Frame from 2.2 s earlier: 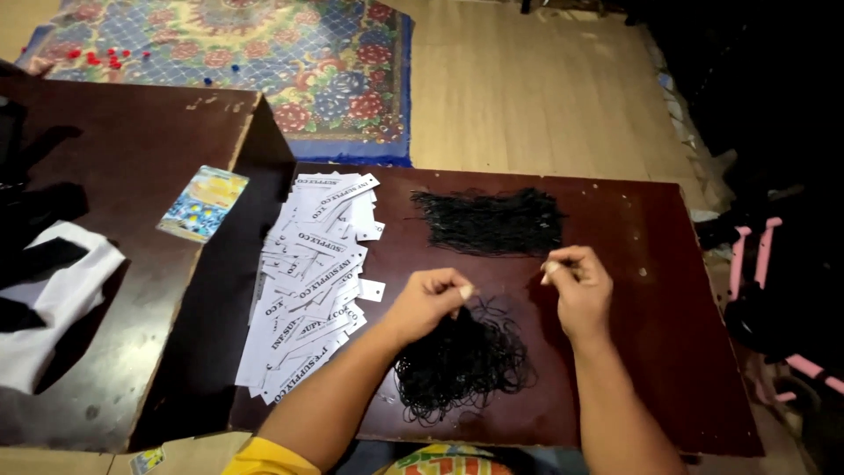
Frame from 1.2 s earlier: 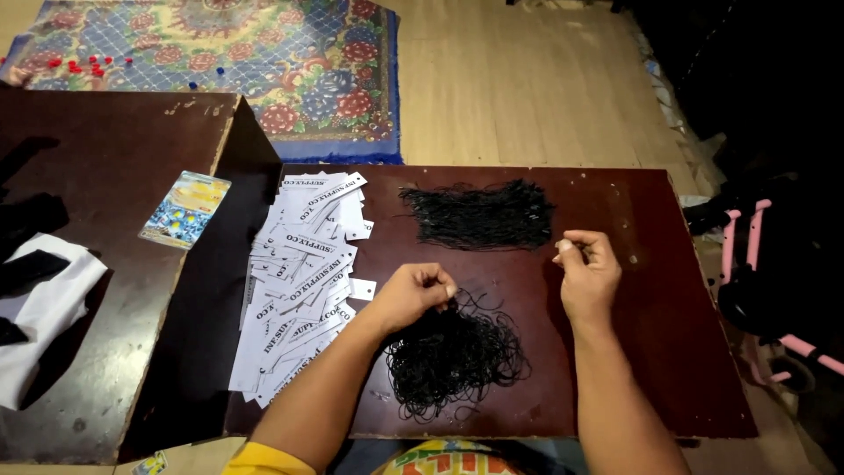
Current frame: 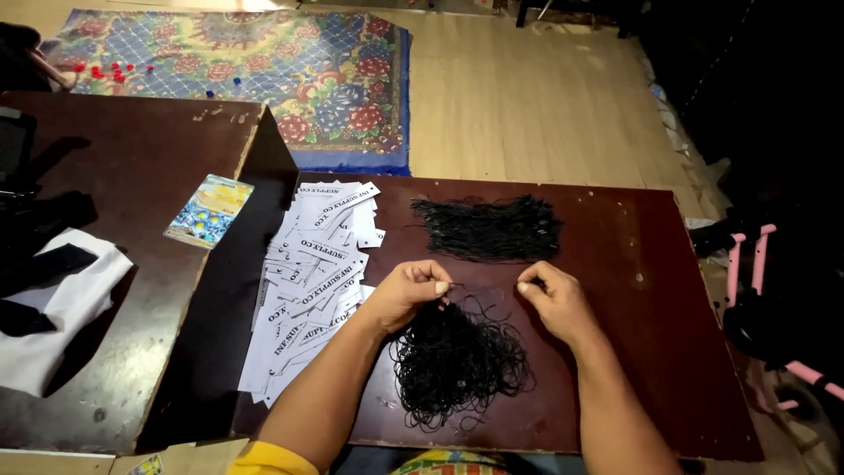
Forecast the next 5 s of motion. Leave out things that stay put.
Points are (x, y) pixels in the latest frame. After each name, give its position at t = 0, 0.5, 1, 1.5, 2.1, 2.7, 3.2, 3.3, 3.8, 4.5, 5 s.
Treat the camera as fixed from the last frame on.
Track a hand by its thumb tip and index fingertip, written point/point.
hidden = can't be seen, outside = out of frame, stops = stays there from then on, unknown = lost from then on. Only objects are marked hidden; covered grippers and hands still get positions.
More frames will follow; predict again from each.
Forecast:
thin black string: (485, 284) (485, 284) (488, 286) (492, 286) (499, 286) (504, 295) (504, 300) (503, 304) (504, 293) (488, 274) (486, 270)
left hand: (447, 287)/(449, 283) (450, 285)/(452, 284) (460, 291)/(464, 281) (455, 285)/(459, 274) (449, 288)/(456, 277) (458, 310)/(467, 305) (472, 309)/(459, 304) (483, 310)/(473, 295) (472, 295)/(477, 294) (434, 268)/(423, 267) (412, 265)/(415, 264)
right hand: (523, 288)/(520, 284) (519, 288)/(517, 285) (518, 285)/(518, 281) (533, 288)/(532, 288) (547, 284)/(545, 283) (554, 280)/(552, 277) (539, 288)/(539, 290) (525, 297)/(525, 297) (535, 287)/(537, 288) (547, 282)/(549, 279) (558, 280)/(555, 272)

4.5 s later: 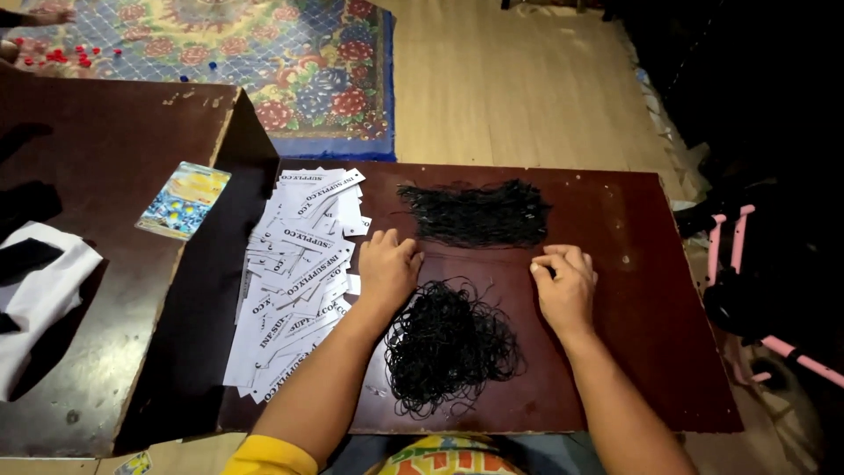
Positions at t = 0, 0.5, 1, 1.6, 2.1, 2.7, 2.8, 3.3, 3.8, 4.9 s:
left hand: (421, 257)/(409, 256) (399, 255)/(401, 253) (416, 263)/(424, 256) (420, 266)/(420, 245) (428, 270)/(435, 248) (436, 273)/(441, 257) (435, 274)/(440, 256) (455, 289)/(440, 281) (454, 290)/(428, 288) (426, 290)/(420, 281)
right hand: (534, 268)/(536, 265) (546, 266)/(542, 258) (536, 275)/(529, 269) (534, 274)/(533, 258) (536, 274)/(529, 258) (527, 277)/(522, 265) (526, 277)/(522, 264) (495, 306)/(491, 291) (489, 311)/(491, 308) (493, 303)/(490, 300)

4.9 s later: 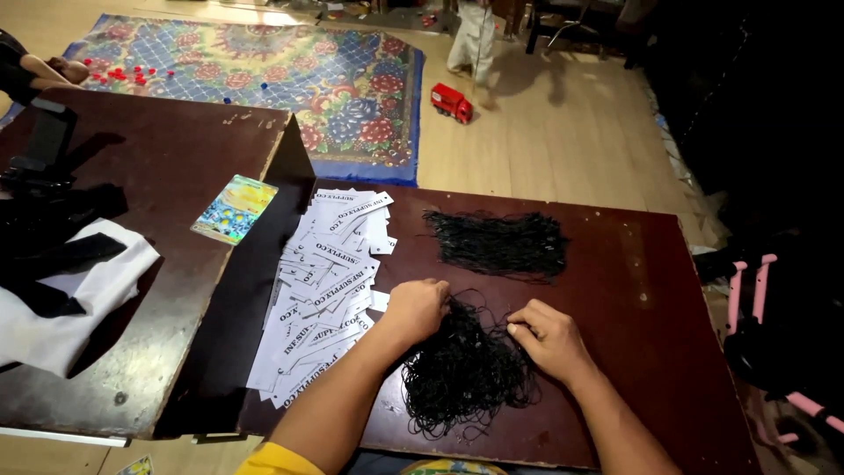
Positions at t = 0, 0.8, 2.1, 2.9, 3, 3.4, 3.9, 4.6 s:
left hand: (445, 309)/(439, 300) (447, 297)/(438, 296) (460, 303)/(451, 301) (488, 335)/(492, 300) (484, 337)/(479, 311) (491, 347)/(490, 319) (493, 308)/(486, 299) (506, 346)/(502, 326)
right hand: (511, 326)/(508, 323) (506, 331)/(509, 333) (515, 328)/(522, 330) (514, 326)/(513, 326) (518, 323)/(511, 319) (524, 318)/(516, 309) (537, 312)/(533, 308) (536, 311)/(531, 308)

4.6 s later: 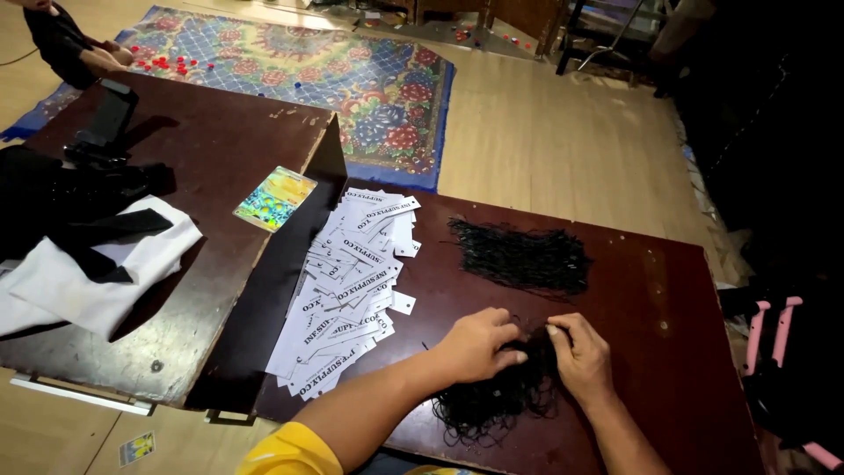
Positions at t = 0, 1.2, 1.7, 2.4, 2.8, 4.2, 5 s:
thin black string: hidden (537, 340) (529, 343) (551, 323) (544, 311) (514, 297) (515, 301)
left hand: (522, 359)/(519, 339) (530, 351)/(529, 351) (533, 357)/(541, 352) (519, 341)/(519, 347) (504, 311)/(502, 319) (446, 287)/(451, 281) (455, 303)/(459, 276)
right hand: (554, 327)/(550, 323) (549, 334)/(544, 326) (546, 340)/(535, 332) (589, 313)/(583, 307) (594, 313)/(588, 306) (586, 321)/(580, 312) (575, 325)/(569, 317)

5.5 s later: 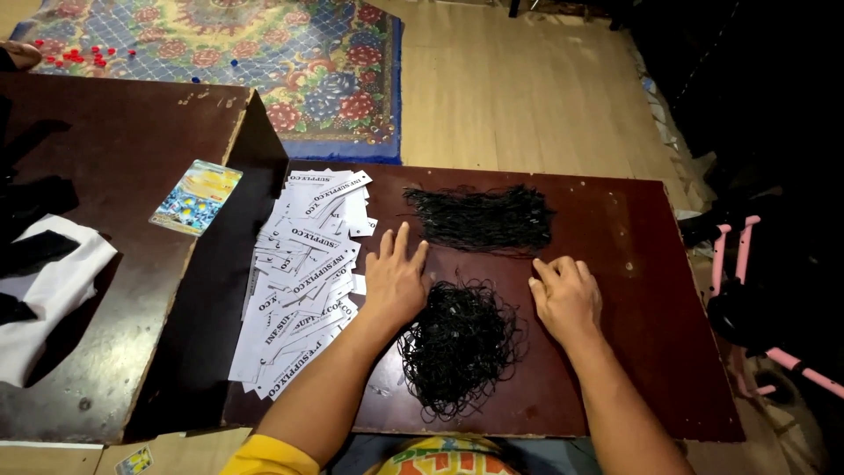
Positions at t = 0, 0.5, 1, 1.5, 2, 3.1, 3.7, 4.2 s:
thin black string: hidden hidden hidden hidden hidden (494, 311) (489, 264) (479, 262)
left hand: (431, 277)/(423, 246) (436, 268)/(427, 235) (465, 329)/(457, 303) (457, 316)/(450, 307) (485, 308)/(477, 306) (492, 317)/(493, 309) (438, 259)/(441, 256) (425, 259)/(416, 257)
right hand: (533, 278)/(537, 265) (531, 279)/(537, 261) (512, 290)/(505, 278) (509, 292)/(503, 282) (485, 320)/(488, 313) (497, 309)/(499, 306) (544, 269)/(542, 267) (539, 274)/(539, 268)

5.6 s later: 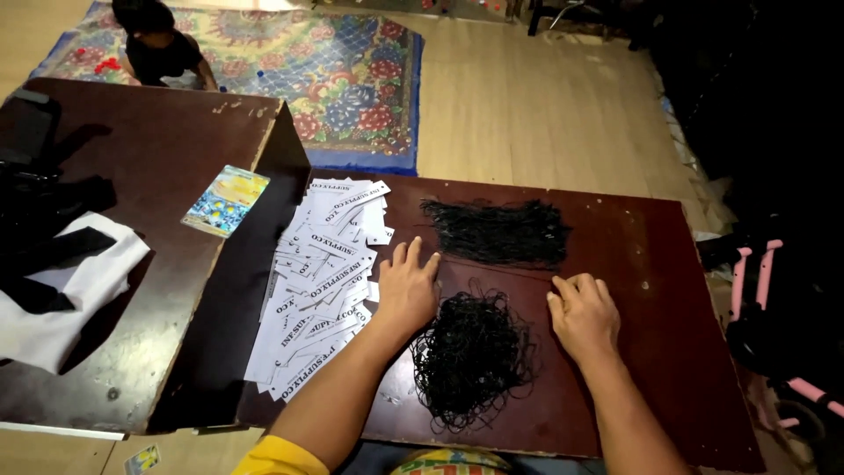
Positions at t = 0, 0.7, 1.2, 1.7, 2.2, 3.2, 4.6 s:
left hand: (437, 285)/(437, 257) (442, 281)/(436, 251) (451, 281)/(438, 248) (453, 281)/(437, 247) (456, 276)/(446, 237) (483, 310)/(464, 301) (473, 305)/(464, 301)
right hand: (551, 293)/(555, 281) (544, 292)/(555, 276) (539, 293)/(554, 273) (539, 293)/(556, 271) (542, 292)/(556, 268) (514, 310)/(503, 301) (487, 342)/(496, 336)

